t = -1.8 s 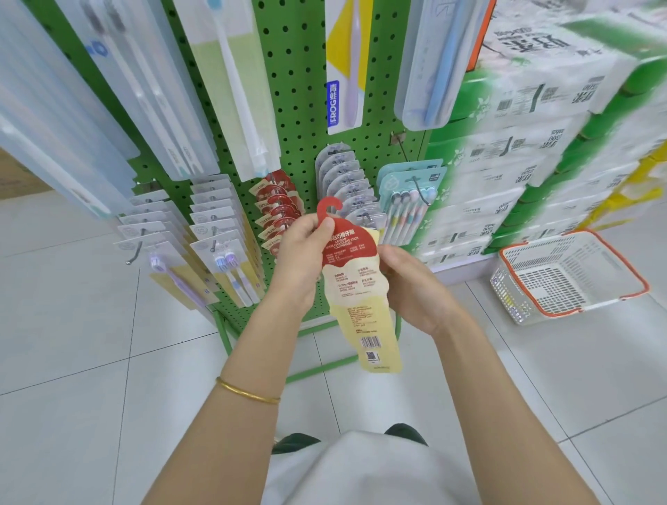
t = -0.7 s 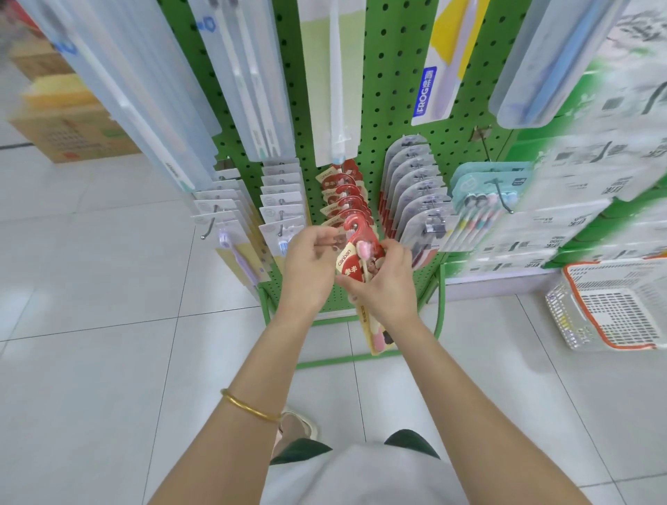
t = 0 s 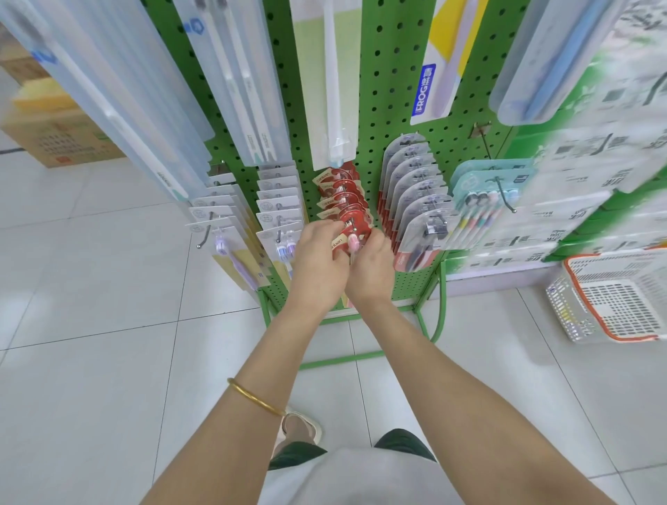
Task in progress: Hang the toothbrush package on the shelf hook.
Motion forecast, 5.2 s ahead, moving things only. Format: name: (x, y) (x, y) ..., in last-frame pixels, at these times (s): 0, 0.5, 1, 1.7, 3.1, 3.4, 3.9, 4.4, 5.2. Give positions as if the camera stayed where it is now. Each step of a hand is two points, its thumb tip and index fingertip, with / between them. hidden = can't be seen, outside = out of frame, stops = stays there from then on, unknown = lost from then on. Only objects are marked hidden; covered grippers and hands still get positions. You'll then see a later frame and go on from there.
red and yellow toothbrush package: hidden hidden hidden hidden (432, 288) (439, 281) (475, 238) (469, 242) (449, 272)
left hand: (332, 249)/(342, 220) (339, 253)/(345, 221) (340, 244)/(348, 207) (350, 246)/(359, 210) (430, 223)/(427, 234) (442, 238)/(422, 244) (501, 316)/(462, 243) (459, 310)/(476, 256) (454, 236)/(439, 225)
right hand: (344, 241)/(369, 236) (381, 256)/(386, 219) (360, 152)/(354, 152) (360, 159)/(361, 163) (476, 229)/(466, 248) (464, 246)/(458, 253) (512, 214)/(513, 227) (497, 219)/(491, 227) (466, 261)/(466, 234)

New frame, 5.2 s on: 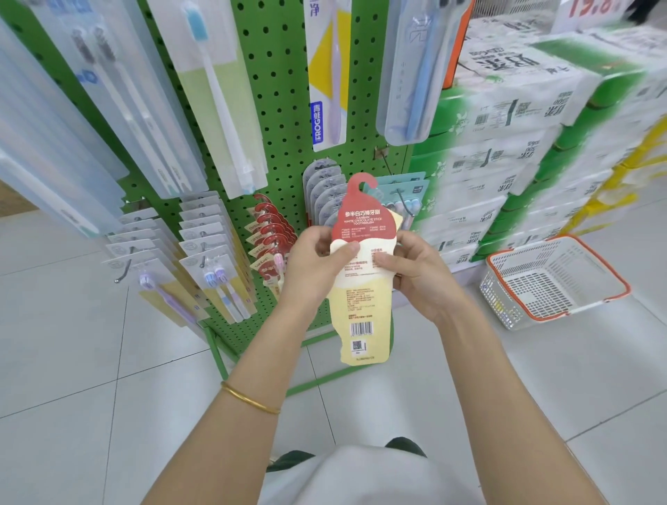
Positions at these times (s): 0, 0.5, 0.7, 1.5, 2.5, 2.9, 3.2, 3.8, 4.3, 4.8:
red and yellow toothbrush package: (362, 273) (354, 291) (357, 289) (297, 299) (275, 275) (274, 263) stops
left hand: (356, 239)/(344, 232) (330, 211)/(328, 211) (329, 228)/(332, 227) (250, 266)/(251, 242) (248, 267)/(254, 242) (249, 270)/(253, 247) (249, 273)/(253, 251) (235, 292)/(237, 268) (182, 303)/(184, 278) (160, 313)/(164, 289)
right hand: (368, 260)/(368, 237) (362, 281)/(358, 266) (364, 275)/(351, 271) (261, 307)/(300, 271) (258, 267)/(295, 253) (249, 266)/(295, 243) (247, 268)/(297, 237) (277, 283)/(302, 255) (224, 248)/(219, 233) (222, 250)/(217, 249)

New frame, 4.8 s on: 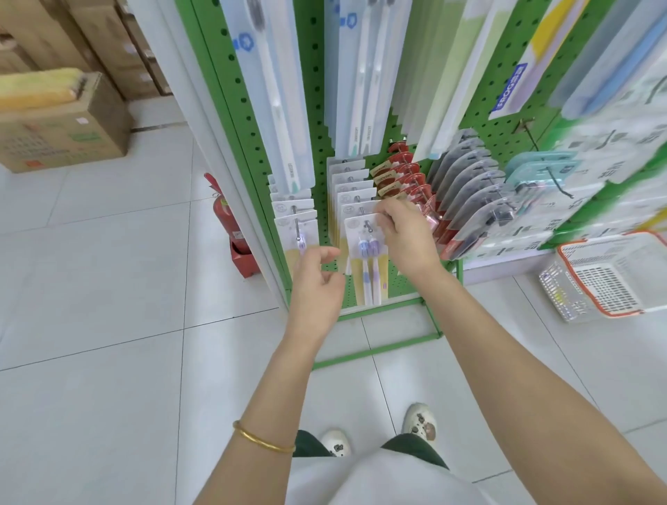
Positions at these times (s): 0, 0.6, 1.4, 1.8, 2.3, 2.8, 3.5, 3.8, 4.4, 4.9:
blue and purple toothbrush twin pack: (368, 260) (371, 278) (332, 320) (352, 305) (353, 291) (342, 308) (362, 312) (377, 298) (378, 272) (372, 246)
left hand: (334, 274)/(340, 250) (344, 274)/(341, 255) (326, 271)/(316, 273) (356, 273)/(311, 240) (386, 316)/(344, 248) (352, 298)/(345, 271) (330, 247)/(344, 250) (343, 251)/(357, 233) (330, 238)/(339, 211) (333, 211)/(340, 194)
right hand: (382, 216)/(372, 215) (387, 217)/(378, 221) (349, 283)/(349, 309) (361, 277)/(361, 291) (368, 262)/(354, 265) (351, 272)/(350, 252) (363, 294)/(353, 283) (351, 311)/(355, 275) (344, 275)/(382, 264) (338, 262)/(375, 257)

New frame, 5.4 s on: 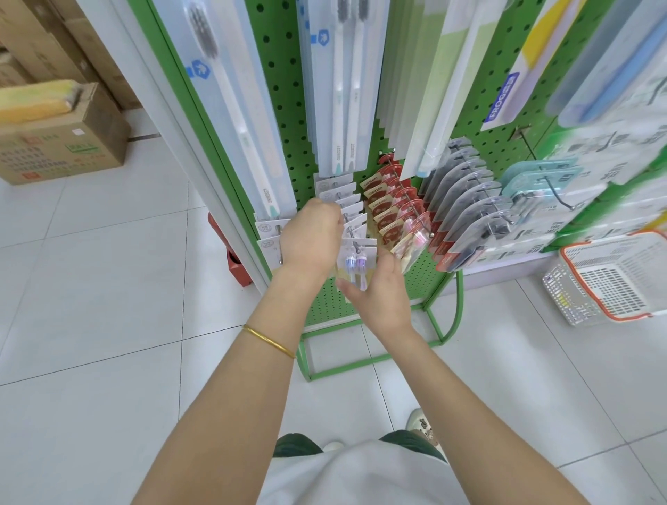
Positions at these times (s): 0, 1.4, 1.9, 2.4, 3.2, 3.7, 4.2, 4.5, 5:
blue and purple toothbrush twin pack: (357, 268) (346, 301) stops
orange and gray toothbrush twin pack: hidden (308, 345) (352, 379) (383, 336) (386, 310) (370, 350) (369, 358) (378, 311) (360, 293)
left hand: (325, 220)/(331, 222) (283, 311)/(295, 296) (315, 262)/(318, 254) (396, 327)/(368, 271) (373, 346)/(378, 305) (360, 254)/(354, 239) (368, 261)/(375, 244) (318, 244)/(332, 214) (309, 240)/(325, 211)
right hand: (336, 278)/(377, 247) (352, 318)/(363, 290) (360, 298)/(359, 316) (402, 256)/(394, 266) (401, 262)/(406, 259) (380, 296)/(375, 285) (381, 310)/(341, 297) (367, 295)/(375, 269) (339, 284)/(374, 270)

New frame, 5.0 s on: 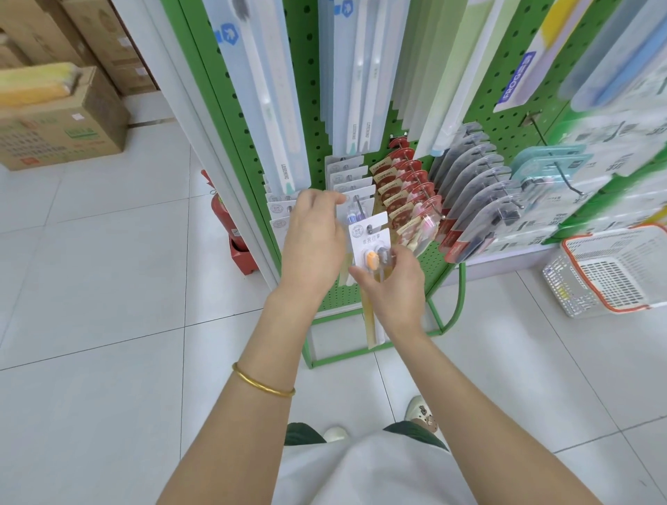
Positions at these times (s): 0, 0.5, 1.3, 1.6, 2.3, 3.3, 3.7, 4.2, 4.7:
orange and gray toothbrush twin pack: (373, 273) (367, 247) (364, 246) (364, 250) stops
blue and purple toothbrush twin pack: hidden hidden hidden hidden (332, 235) (400, 306) (426, 287) (447, 270) (432, 281)
left hand: (323, 220)/(338, 191) (324, 216)/(343, 189) (328, 211)/(348, 192) (326, 212)/(348, 193) (312, 262)/(324, 246) (400, 233)/(370, 193) (445, 300)/(415, 236) (443, 340)/(428, 249) (418, 321)/(431, 287)
right hand: (350, 266)/(384, 253) (346, 246)/(375, 241) (347, 257)/(391, 233) (346, 263)/(387, 240) (358, 281)/(392, 250) (408, 269)/(399, 277) (442, 257)/(430, 256) (466, 251)/(460, 252) (448, 258)/(451, 241)

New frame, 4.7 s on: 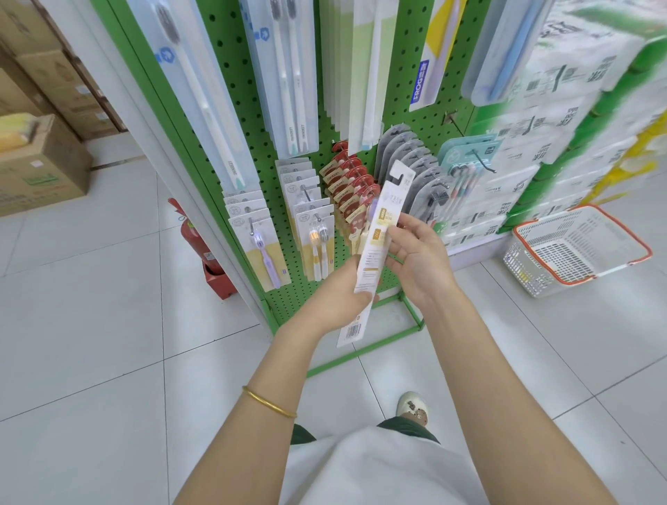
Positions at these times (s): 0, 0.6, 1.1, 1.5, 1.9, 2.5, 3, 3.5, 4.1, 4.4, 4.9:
blue and purple toothbrush twin pack: (375, 253) (357, 266) (353, 259) (339, 262) (331, 264) (322, 242) stops
blue and purple toothbrush twin pack: hidden hidden hidden hidden hidden hidden hidden hidden hidden (280, 216) (292, 261)
left hand: (368, 289)/(376, 260) (344, 211)/(342, 202) (338, 207)/(341, 196) (283, 210)/(290, 178) (278, 211)/(288, 183) (277, 206)/(290, 179) (278, 204)/(295, 180) (276, 203)/(293, 189) (274, 218)/(286, 202) (279, 251)/(284, 241) (272, 276)/(282, 248)
right hand: (385, 231)/(386, 217) (366, 240)/(368, 237) (356, 245)/(332, 239) (319, 265)/(340, 242) (306, 265)/(338, 247) (301, 248)/(329, 235) (300, 255)/(333, 231) (319, 263)/(342, 226) (319, 267)/(343, 228) (319, 271)/(343, 231) (333, 266)/(347, 241)

